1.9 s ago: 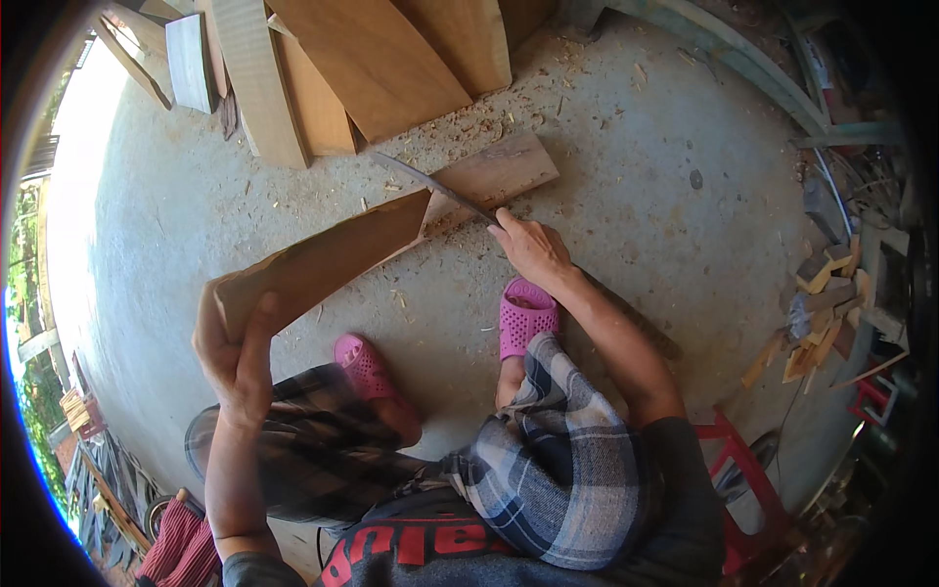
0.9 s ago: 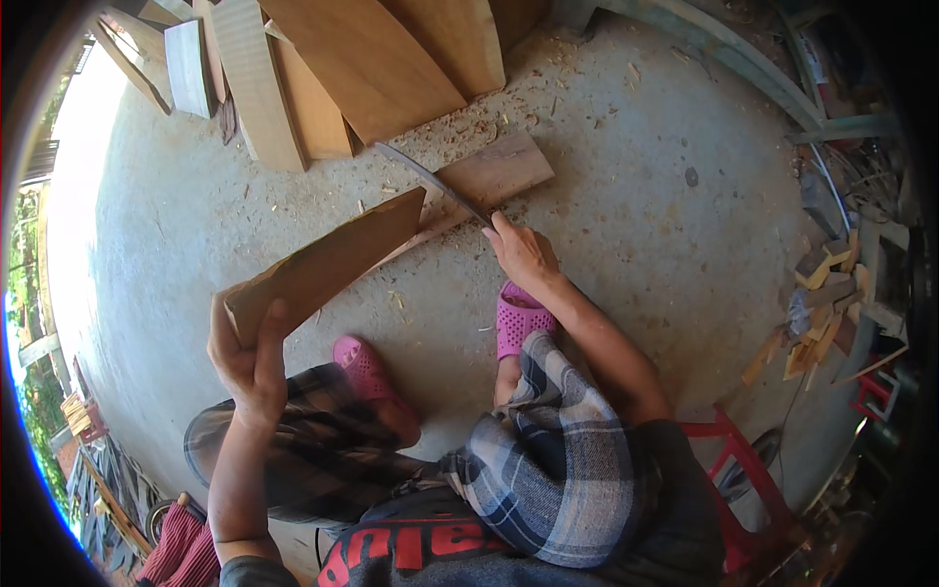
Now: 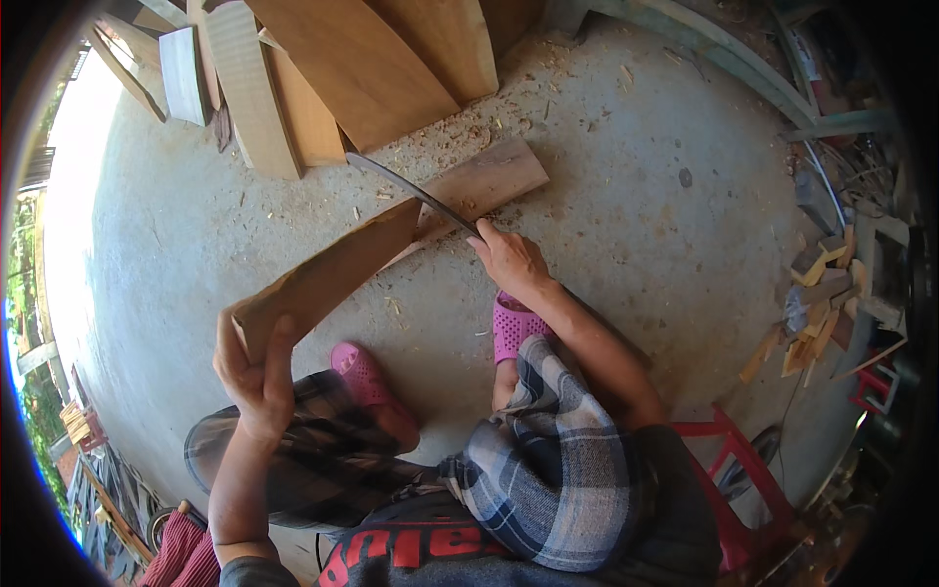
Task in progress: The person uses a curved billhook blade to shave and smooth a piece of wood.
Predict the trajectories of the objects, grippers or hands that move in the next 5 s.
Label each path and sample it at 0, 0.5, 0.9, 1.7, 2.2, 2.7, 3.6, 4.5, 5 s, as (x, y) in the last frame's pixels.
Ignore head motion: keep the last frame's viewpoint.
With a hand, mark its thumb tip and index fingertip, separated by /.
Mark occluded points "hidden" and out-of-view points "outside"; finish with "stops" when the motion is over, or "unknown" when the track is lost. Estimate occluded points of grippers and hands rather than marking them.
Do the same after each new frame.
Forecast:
flat brown wooden board: (329, 276) (333, 272) (330, 274) (329, 275) (379, 259) (464, 240) (394, 244) (290, 282) (306, 310)
curved long-handled billhook: (462, 223) (473, 221) (468, 219) (467, 222) (493, 198) stops
left hand: (276, 322)/(262, 304) (281, 319)/(267, 300) (276, 321)/(264, 300) (271, 318)/(259, 301) (273, 302)/(258, 275) (350, 254)/(352, 250) (297, 258)/(311, 257) (265, 266)/(253, 242) (287, 295)/(272, 264)
right hand: (474, 240)/(487, 237) (485, 240)/(499, 239) (479, 236)/(492, 233) (478, 235)/(491, 232) (535, 205)/(538, 204) (579, 212)/(569, 205) (515, 184)/(499, 189) unknown

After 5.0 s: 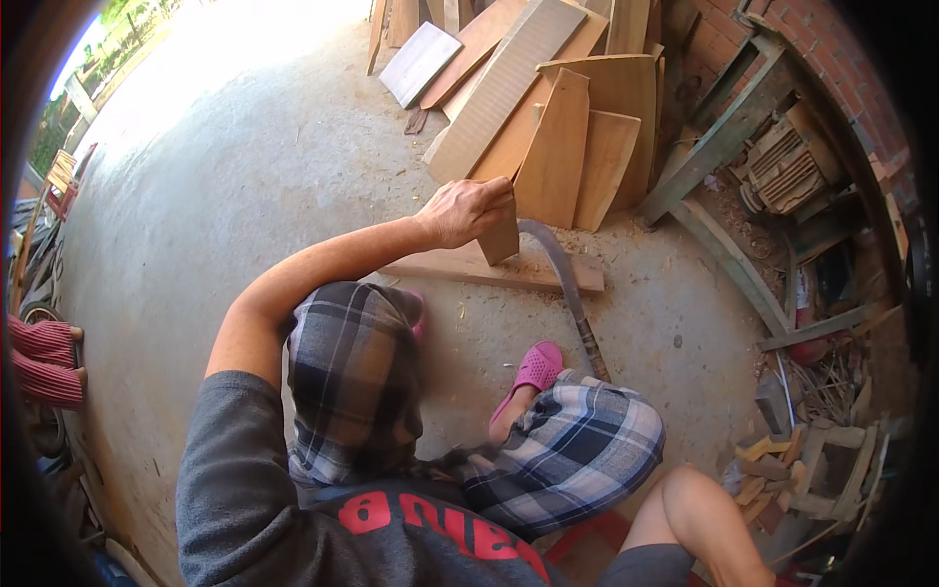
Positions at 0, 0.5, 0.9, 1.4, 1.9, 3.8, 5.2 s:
flat brown wooden board: (497, 232) (521, 214) (512, 223) (530, 233) stops
curved long-handled billhook: (569, 288) (569, 288) (569, 309) (555, 292) (564, 293) (555, 287) (561, 292)
left hand: (504, 214)/(505, 196) (526, 217)/(523, 204) (501, 236)/(502, 222) (514, 240)/(523, 224) (521, 247)/(533, 233) (518, 236)/(533, 225) (509, 232)/(525, 220)
right hand: outside (661, 367)/(630, 335) (570, 323)/(578, 327) (556, 310)/(562, 307) (563, 308)/(571, 310) (564, 295)/(573, 300) (559, 300)/(568, 305)

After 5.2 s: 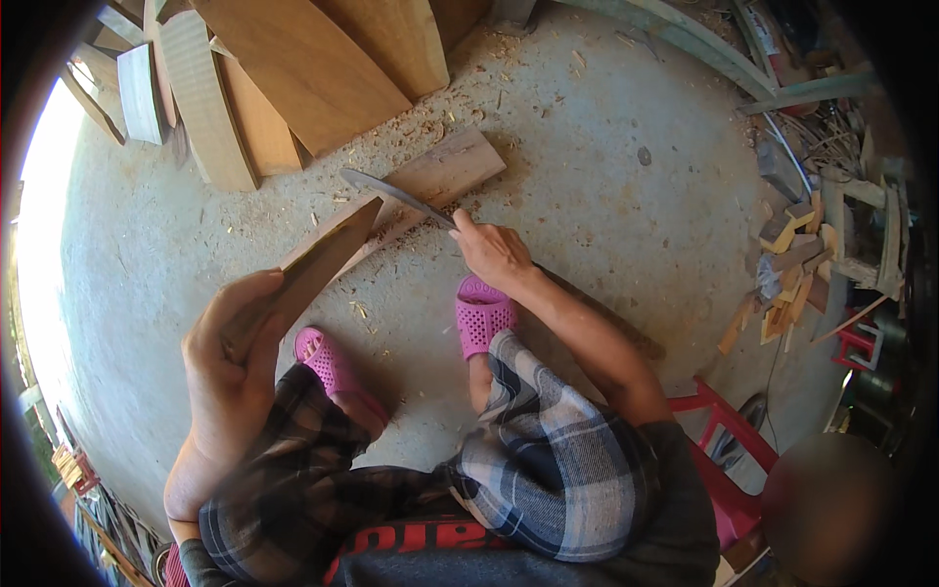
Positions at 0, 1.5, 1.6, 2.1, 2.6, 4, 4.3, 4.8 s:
curved long-handled billhook: (440, 220) (424, 211) (425, 227) (439, 216) (437, 213) (414, 224) (421, 221) (430, 197)
right hand: (444, 236)/(460, 231) (441, 229)/(457, 224) (445, 227)/(460, 225) (453, 227)/(464, 223) (443, 234)/(458, 229) (432, 238)/(445, 230) (434, 238)/(446, 231) (445, 219)/(453, 213)

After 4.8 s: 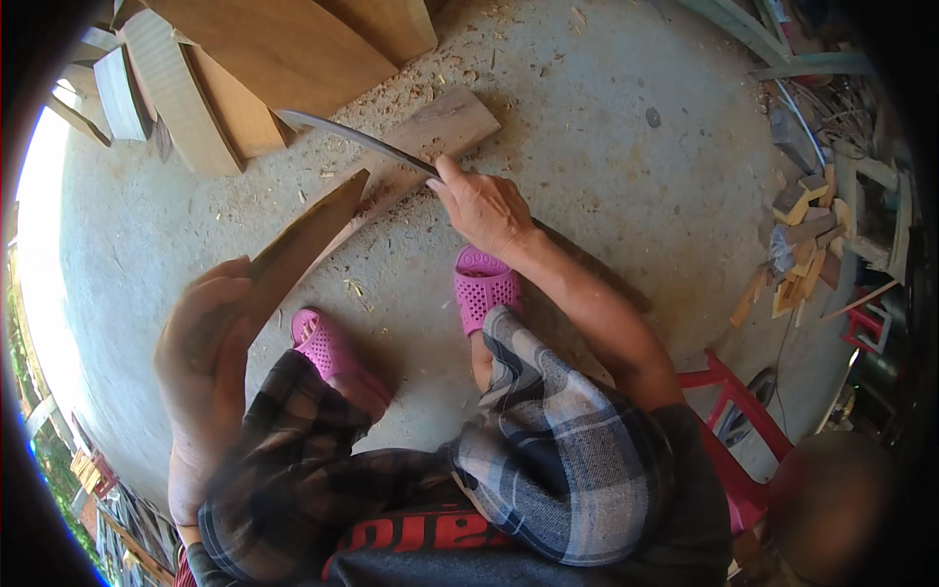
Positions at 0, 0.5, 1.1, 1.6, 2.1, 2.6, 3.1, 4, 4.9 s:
curved long-handled billhook: (420, 166) (411, 175) (417, 182) (411, 186) (411, 170) (399, 174) (402, 184) (410, 185) (415, 184)
right hand: (436, 189)/(446, 181) (431, 192)/(450, 186) (429, 195)/(443, 188) (423, 203)/(437, 195) (427, 190)/(440, 182) (420, 195)/(433, 186) (421, 199)/(434, 188) (418, 200)/(432, 192) (424, 192)/(438, 186)

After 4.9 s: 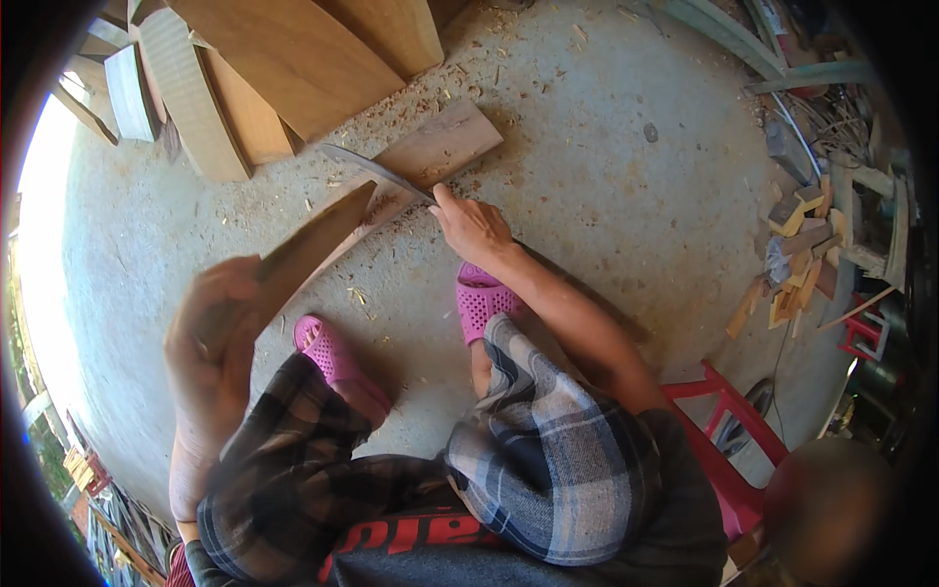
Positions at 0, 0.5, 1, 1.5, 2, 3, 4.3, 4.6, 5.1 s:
flat brown wooden board: (296, 260) (293, 260) (293, 257) (277, 258) (291, 262) (293, 265) (336, 250) (309, 255) (302, 244)
curved long-handled billhook: (421, 195) (421, 199) (423, 201) (368, 226) (399, 236) (422, 205) (423, 201) (421, 195) (396, 202)
left hand: (240, 320)/(249, 289) (239, 320)/(246, 291) (238, 314)/(245, 284) (224, 302)/(221, 262) (249, 317)/(251, 281) (256, 318)/(258, 287) (296, 305)/(308, 283) (233, 304)/(239, 265) (210, 286)/(202, 230)
right hand: (429, 204)/(443, 198) (428, 218)/(443, 212) (435, 215)/(449, 209) (386, 244)/(403, 235) (423, 241)/(437, 230) (432, 237)/(444, 227) (432, 215)/(445, 206) (429, 215)/(440, 204) (408, 214)/(409, 235)

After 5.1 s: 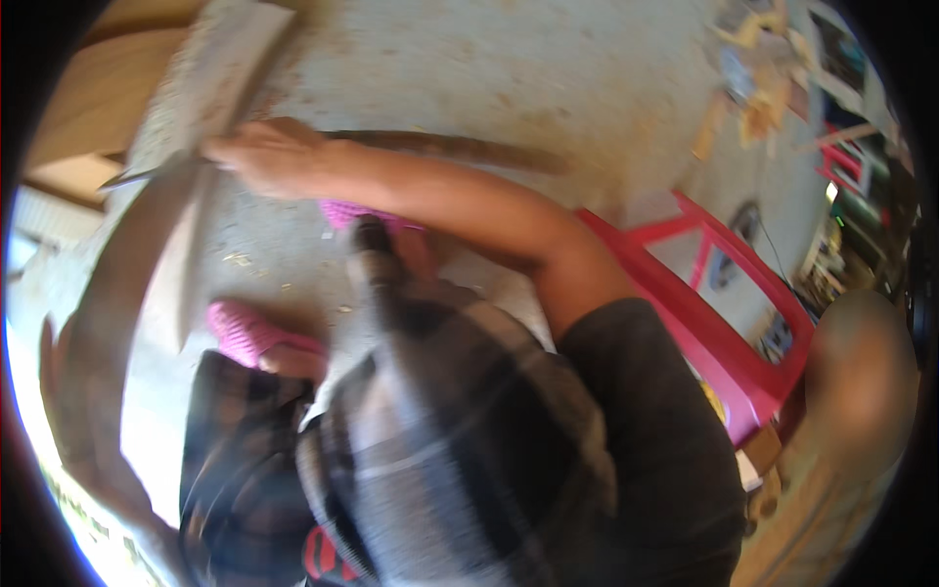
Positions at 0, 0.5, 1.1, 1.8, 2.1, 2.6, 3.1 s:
flat brown wooden board: (125, 271) (120, 302) (122, 296) (117, 293) (110, 298) stops
curved long-handled billhook: (213, 150) (215, 158) (185, 227) (195, 197) (188, 225) (169, 199) (176, 241)
left hand: (75, 383)/(53, 335) (120, 401)/(93, 370) (120, 396)/(104, 364) (114, 396)/(87, 364) (107, 396)/(86, 369) (97, 390)/(77, 368) (94, 394)/(79, 368)
right hand: (231, 154)/(244, 173) (249, 163)/(246, 152) (214, 210)/(212, 197) (219, 185)/(226, 168) (215, 206)/(219, 192) stops

